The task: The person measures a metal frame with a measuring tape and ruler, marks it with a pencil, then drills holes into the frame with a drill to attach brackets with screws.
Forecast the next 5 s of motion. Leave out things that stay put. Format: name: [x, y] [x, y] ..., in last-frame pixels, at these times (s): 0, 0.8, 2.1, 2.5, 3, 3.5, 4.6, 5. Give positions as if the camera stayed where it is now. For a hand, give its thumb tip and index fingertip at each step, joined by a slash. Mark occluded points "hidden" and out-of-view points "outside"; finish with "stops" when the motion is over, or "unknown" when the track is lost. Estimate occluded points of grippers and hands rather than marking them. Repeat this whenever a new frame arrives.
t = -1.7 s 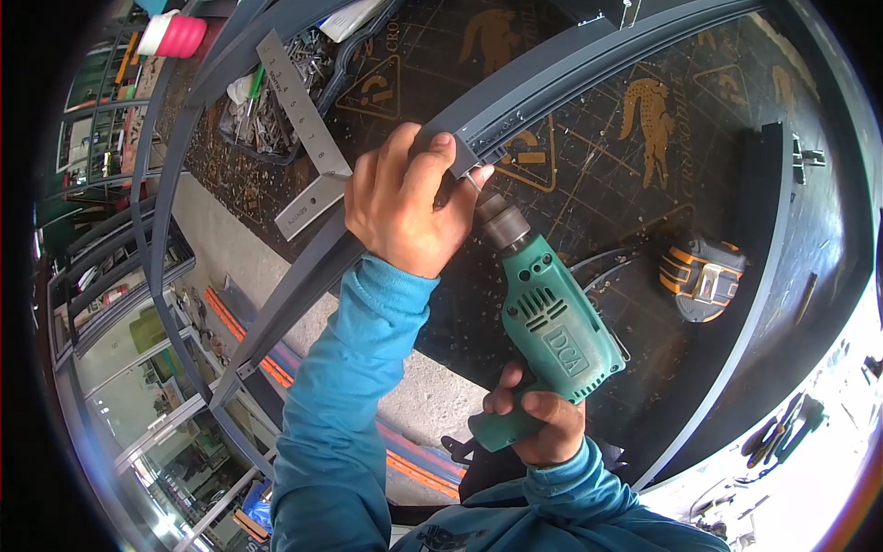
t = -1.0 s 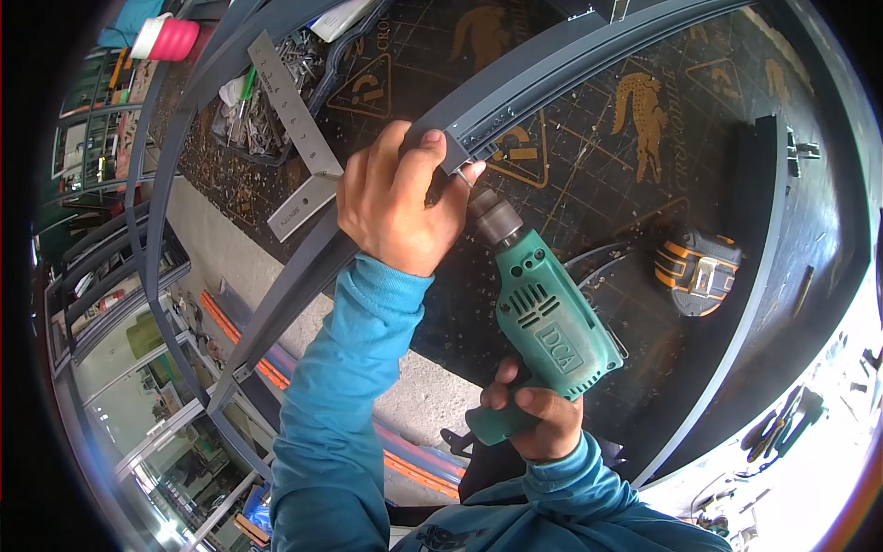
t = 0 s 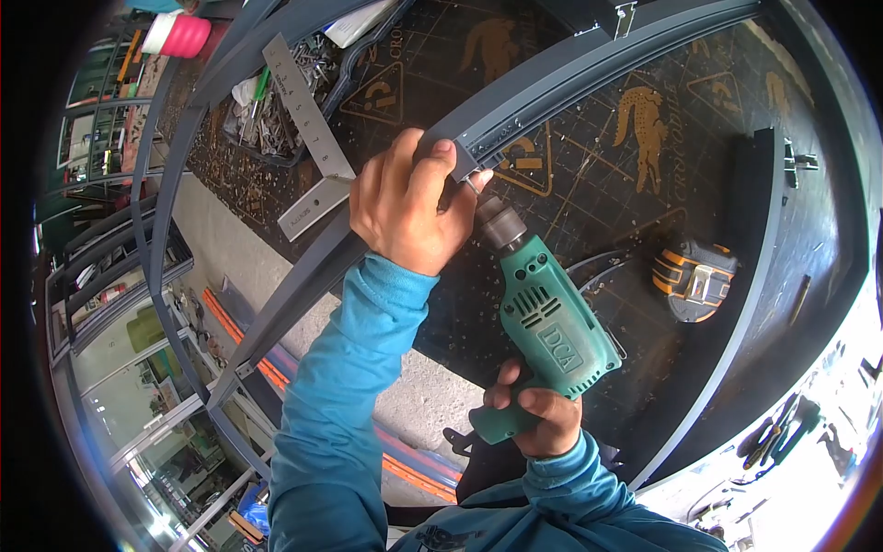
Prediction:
green electric drill: [545, 324] [543, 314] [600, 359] [600, 353] [599, 355] [597, 361] [592, 344] [589, 338]
left hand: [472, 176]/[449, 146] [479, 174]/[444, 151] [485, 183]/[455, 148] [494, 182]/[457, 148] [490, 179]/[459, 141] [484, 183]/[451, 159] [486, 177]/[466, 176] [490, 180]/[462, 152]
right hand: [525, 400]/[521, 344] [523, 394]/[519, 337] [588, 427]/[581, 361] [587, 423]/[583, 357] [585, 422]/[583, 356] [583, 425]/[579, 359] [583, 411]/[578, 346] [576, 404]/[576, 343]

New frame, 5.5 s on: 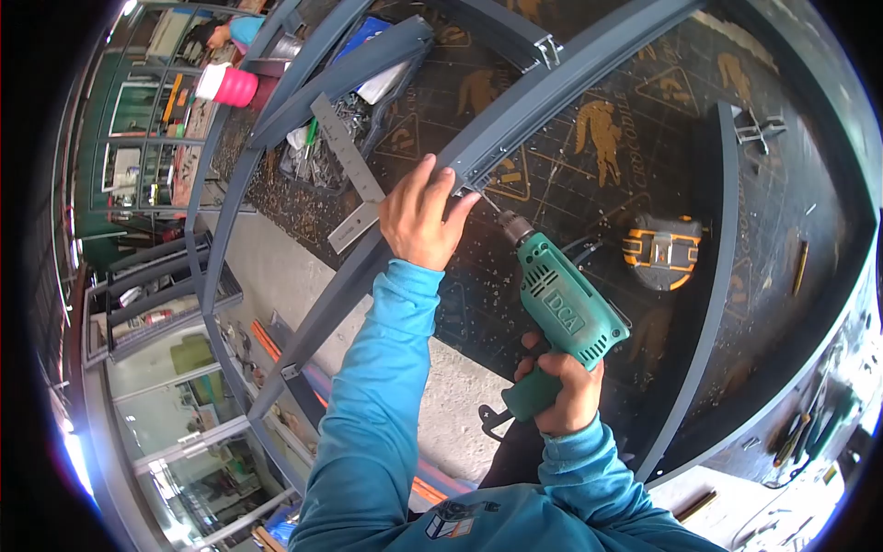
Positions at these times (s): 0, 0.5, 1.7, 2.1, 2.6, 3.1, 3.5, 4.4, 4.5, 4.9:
green electric drill: [561, 306] [628, 268] [587, 275] [589, 275] [590, 277] [570, 300] stops
right hand: [551, 361]/[551, 319] [618, 326]/[610, 287] [579, 336]/[572, 293] [579, 336]/[572, 292] [580, 340]/[573, 294] [562, 358]/[558, 312] [558, 354]/[566, 310] [559, 368]/[561, 322] [561, 368]/[559, 322] [564, 363]/[551, 323]

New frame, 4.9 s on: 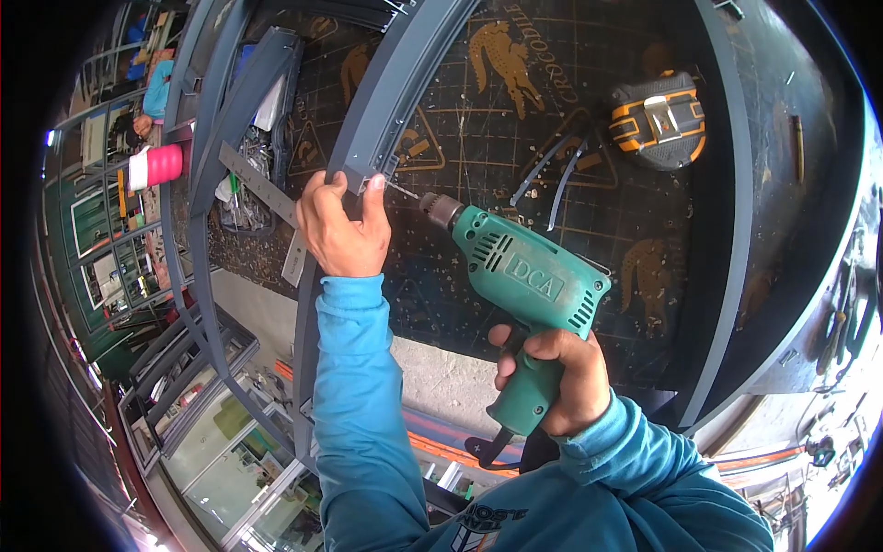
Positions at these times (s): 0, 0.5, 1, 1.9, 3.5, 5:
green electric drill: [527, 276] [526, 281] [510, 278] [481, 278] hidden [489, 279]
right hand: [534, 350]/[511, 302] [530, 351]/[508, 305] [526, 346]/[496, 320] [501, 339]/[481, 304] unknown

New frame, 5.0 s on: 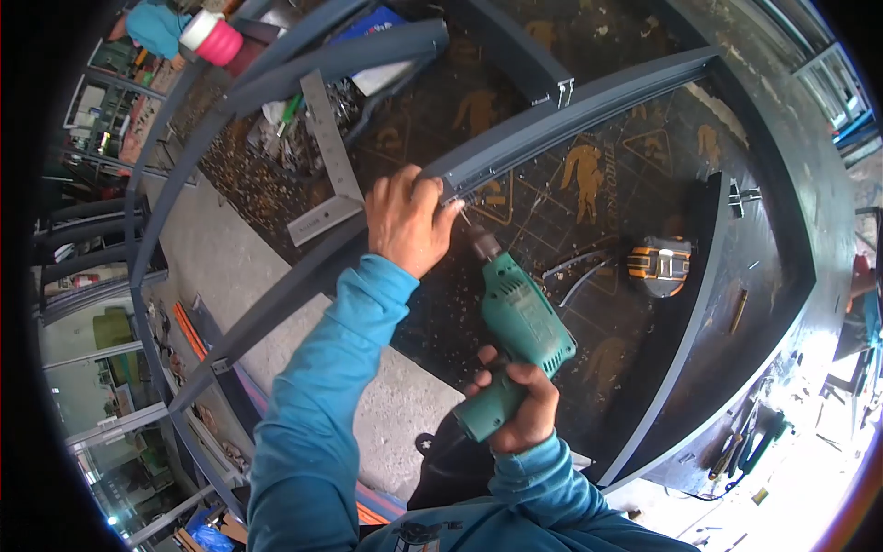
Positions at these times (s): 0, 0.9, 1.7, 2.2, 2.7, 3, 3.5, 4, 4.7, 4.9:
green electric drill: [521, 320] [548, 323] [526, 309] [527, 307] [522, 312] [528, 310] [532, 298] [526, 300] [521, 304] [515, 304]
small dark gray metal bracket: [448, 190] [434, 282] stops
left hand: [455, 205]/[431, 188] [417, 234]/[402, 208] [434, 197]/[395, 195] [433, 197]/[395, 195] [426, 195]/[394, 197] [428, 192]/[392, 195] [434, 186]/[392, 195] [432, 189]/[394, 193] [432, 190]/[391, 196] [430, 196]/[392, 199]
right hand: [515, 372]/[498, 339] [543, 373]/[524, 337] [520, 354]/[504, 322] [522, 354]/[503, 321] [520, 355]/[501, 327] [522, 356]/[500, 330] [526, 349]/[503, 322] [519, 353]/[497, 328] [513, 357]/[490, 328] [507, 356]/[486, 328]

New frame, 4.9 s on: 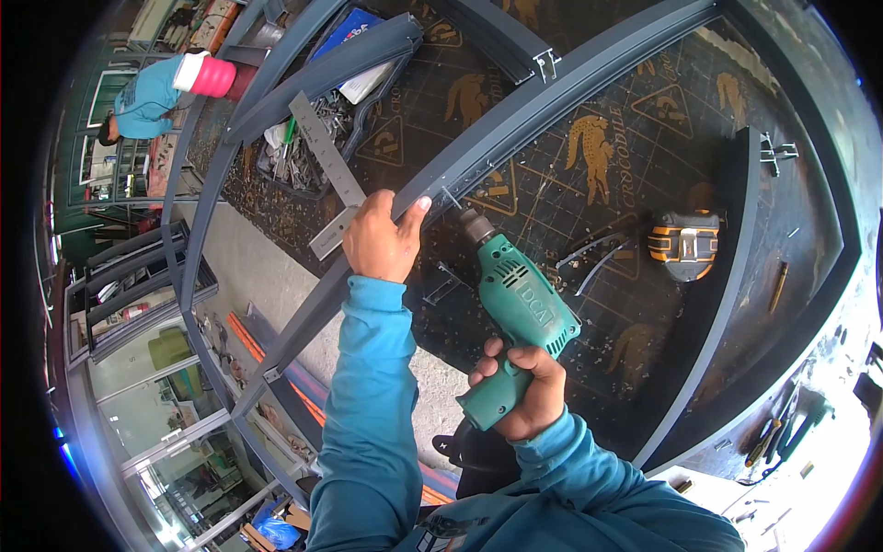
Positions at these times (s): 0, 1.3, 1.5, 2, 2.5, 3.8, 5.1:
green electric drill: [523, 302] [519, 299] [532, 320] [520, 321] [521, 319] [511, 315] [514, 312]
right hand: [515, 357]/[496, 328] [513, 352]/[496, 323] [530, 374]/[512, 339] [519, 376]/[495, 345] [518, 375]/[497, 339] [501, 375]/[482, 347] [494, 374]/[492, 333]

